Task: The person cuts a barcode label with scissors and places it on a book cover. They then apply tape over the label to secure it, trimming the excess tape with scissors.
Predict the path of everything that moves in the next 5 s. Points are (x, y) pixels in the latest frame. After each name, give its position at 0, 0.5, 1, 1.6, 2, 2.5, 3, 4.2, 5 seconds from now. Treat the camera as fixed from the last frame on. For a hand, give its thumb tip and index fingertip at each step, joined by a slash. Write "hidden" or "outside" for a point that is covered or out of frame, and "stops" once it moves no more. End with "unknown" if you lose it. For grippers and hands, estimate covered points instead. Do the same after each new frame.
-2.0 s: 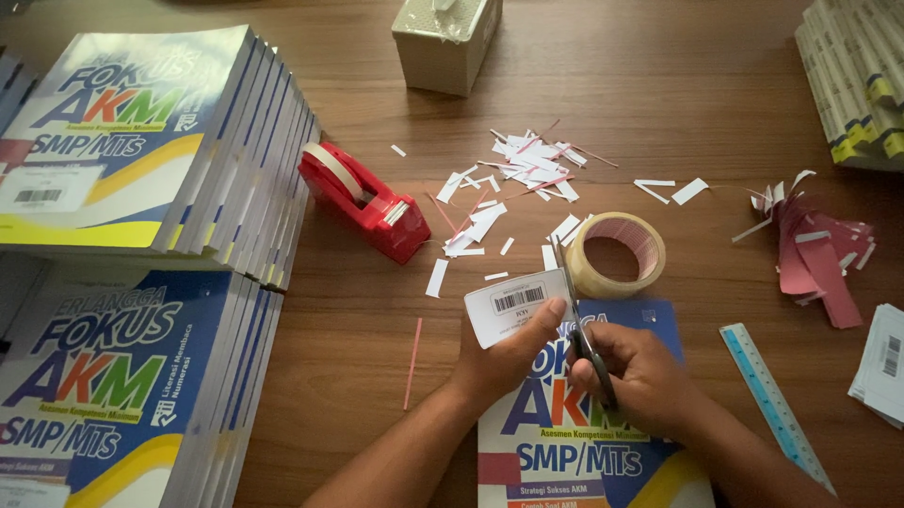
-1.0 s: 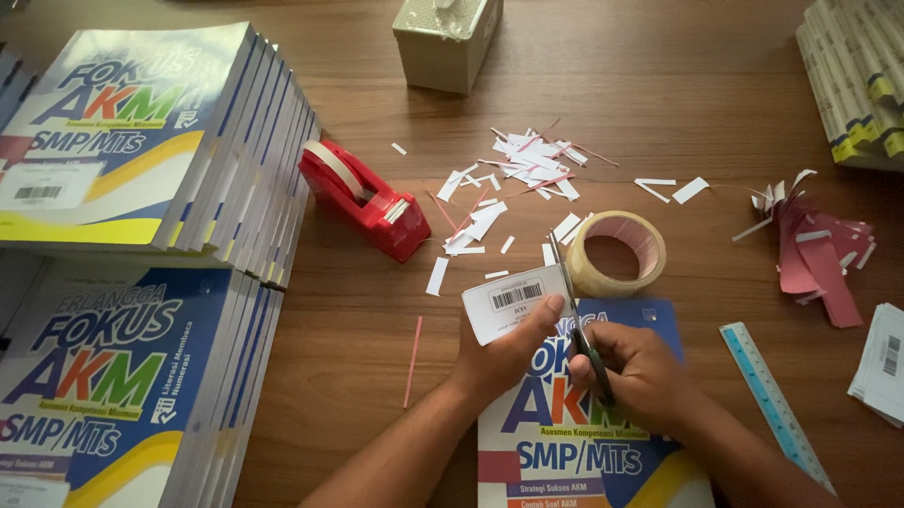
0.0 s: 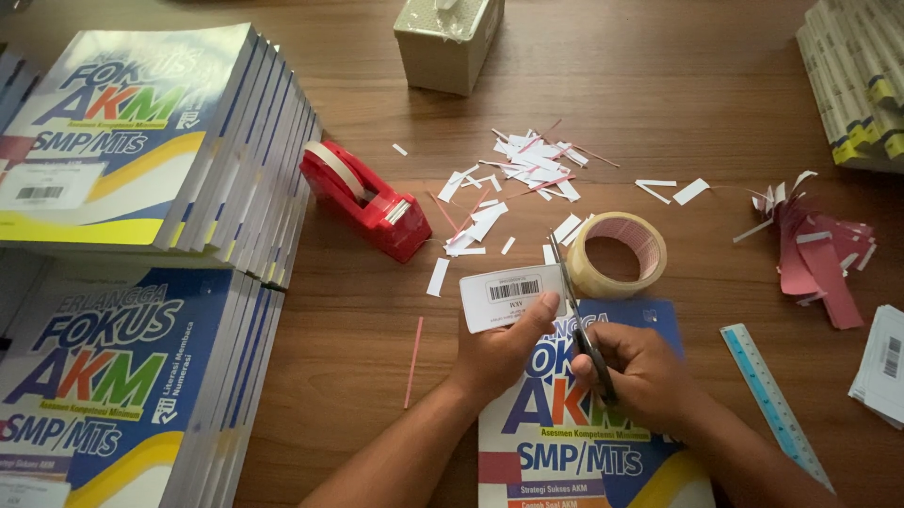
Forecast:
white barcode label: (511, 298) (502, 282) (494, 258) (508, 254) (606, 312) (628, 395) (628, 398) (597, 475) (596, 476)
black-handled scissors: (578, 322) (578, 323) (576, 326) (602, 299) (719, 232) (693, 227) (701, 243) stops
left hand: (548, 297)/(548, 316) (533, 294)/(536, 302) (513, 284)/(522, 286) (518, 288)/(530, 276) (586, 332)/(580, 328) (622, 365)/(613, 342) outside/(548, 431) outside/(561, 450) outside/(556, 449)
right hand: (572, 358)/(581, 375) (573, 359)/(583, 377) (569, 362)/(582, 378) (588, 330)/(583, 325) (716, 270)/(741, 257) (694, 251)/(724, 235) (655, 349)/(672, 343) outside/(632, 450) outside/(634, 449)

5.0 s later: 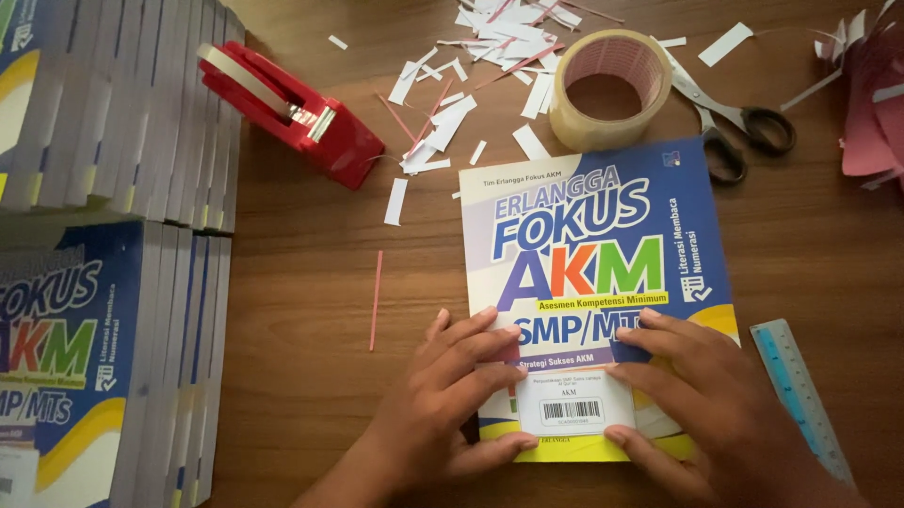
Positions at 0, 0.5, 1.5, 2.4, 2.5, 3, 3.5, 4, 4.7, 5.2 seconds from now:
white barcode label: (572, 402) (572, 404) (570, 412) (572, 406) (574, 406) (572, 406) (576, 408) (565, 424) stops
roll of clear tape: (610, 89) (610, 89) (610, 89) (610, 89) (610, 89) (610, 89) (610, 89) (616, 99) (728, 448) (679, 500)
left hand: (530, 442)/(520, 380) (523, 438)/(519, 380) (521, 443)/(516, 361) (475, 383)/(470, 331) (479, 385)/(475, 338) (485, 390)/(485, 353) (541, 497)/(518, 354) (537, 486)/(515, 337) (544, 497)/(518, 411) outside
right hand: (616, 439)/(616, 374) (611, 440)/(616, 376) (614, 443)/(613, 379) (613, 443)/(614, 372) (613, 441)/(613, 371) (611, 443)/(611, 363) (613, 448)/(614, 356) (649, 170)/(631, 108) (704, 476)/(726, 463) (626, 455)/(632, 432)

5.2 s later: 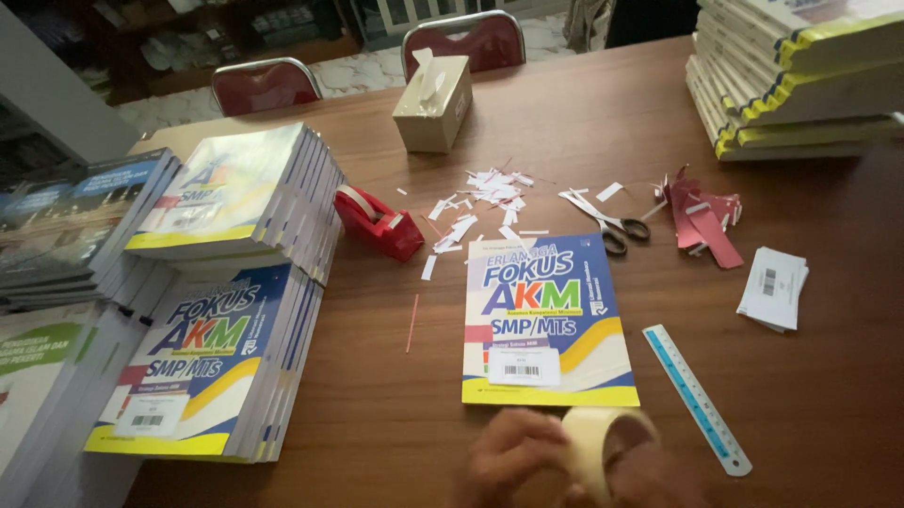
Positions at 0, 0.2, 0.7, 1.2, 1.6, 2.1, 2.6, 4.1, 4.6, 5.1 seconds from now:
roll of clear tape: (610, 452) (589, 479) (569, 465) (563, 490) outside (604, 422) (584, 346) (604, 361) stops
left hand: (585, 487)/(564, 471) (558, 504)/(545, 487) (535, 454)/(518, 471) (521, 471)/(503, 481) (508, 486)/(483, 496) (487, 398)/(483, 364) (479, 347)/(481, 352) (491, 374)/(475, 347) stops
right hand: (603, 502)/(607, 484) outside outside/(572, 496) outside/(569, 506) outside (658, 498)/(611, 397) (609, 395)/(579, 335) (619, 425)/(592, 364) (611, 424)/(589, 367) (609, 425)/(587, 368)

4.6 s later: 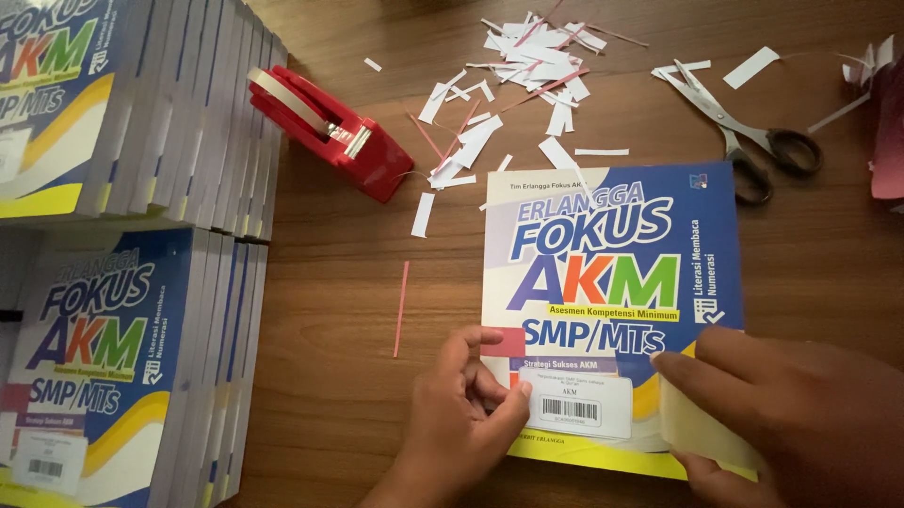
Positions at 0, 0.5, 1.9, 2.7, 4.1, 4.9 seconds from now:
roll of clear tape: (710, 413) (707, 413) (706, 414) (715, 399) (701, 380) (687, 380)
left hand: (522, 389)/(506, 338) (522, 389)/(506, 343) (540, 403)/(546, 363) (626, 470)/(540, 367) outside/(578, 359) outside/(608, 359)
right hand: (693, 454)/(670, 361) (689, 455)/(667, 362) (688, 456)/(666, 364) (738, 449)/(718, 319) (712, 407)/(725, 321) (706, 413)/(728, 349)

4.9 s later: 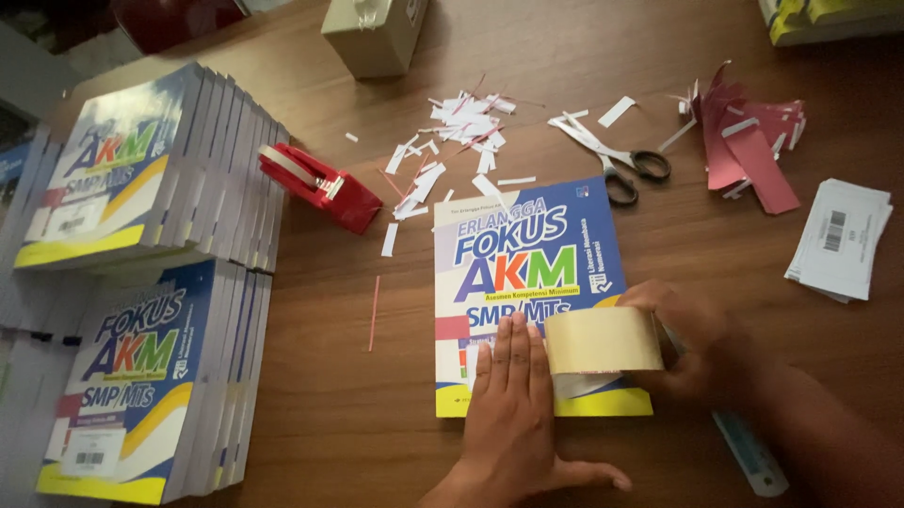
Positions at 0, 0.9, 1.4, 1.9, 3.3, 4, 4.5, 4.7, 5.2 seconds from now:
black-handled scissors: (609, 154) (610, 164) (740, 328) (622, 471) (587, 416) (595, 412) (596, 415) (655, 428) (689, 255)
roll of clear tape: (603, 346) (605, 349) (584, 329) (592, 330) (579, 330) (587, 318) (524, 230) (503, 258) (508, 260)
left hand: (625, 484)/(536, 332) (538, 371)/(545, 344) (556, 314)/(570, 309) (562, 314)/(578, 297) (556, 313)/(562, 311) (563, 297)/(576, 308) (520, 260)/(522, 256) (502, 285)/(509, 268) (592, 418)/(546, 345)
right hand: (624, 373)/(624, 313) (626, 197)/(651, 190) (746, 410)/(725, 357) outside/(642, 498) (591, 462)/(600, 479) (605, 459)/(605, 477) (641, 458)/(581, 461) (713, 462)/(647, 436) (654, 286)/(644, 254)

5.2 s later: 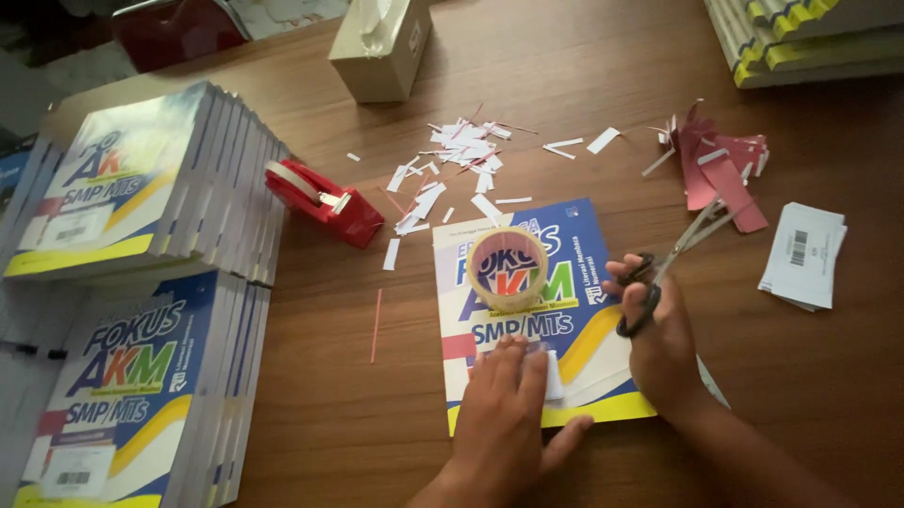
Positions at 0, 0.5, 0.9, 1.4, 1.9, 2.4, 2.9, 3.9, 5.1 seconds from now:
black-handled scissors: (667, 260) (597, 307) (618, 297) (627, 319) (570, 293) (582, 272) (568, 285) (565, 283) (585, 250)
left hand: (585, 415)/(539, 347) (531, 377)/(529, 377) (527, 375)/(528, 357) (525, 372)/(526, 363) (523, 373)/(521, 368) (598, 422)/(533, 336) (606, 414)/(539, 343) (581, 458)/(571, 381) (495, 456)/(477, 396)
right hand: (637, 289)/(625, 263) (644, 347)/(636, 291) (661, 341)/(655, 288) (681, 352)/(671, 304) (570, 341)/(611, 276) (579, 321)/(620, 266) (576, 329)/(607, 269) (575, 323)/(605, 268) (600, 299)/(635, 246)

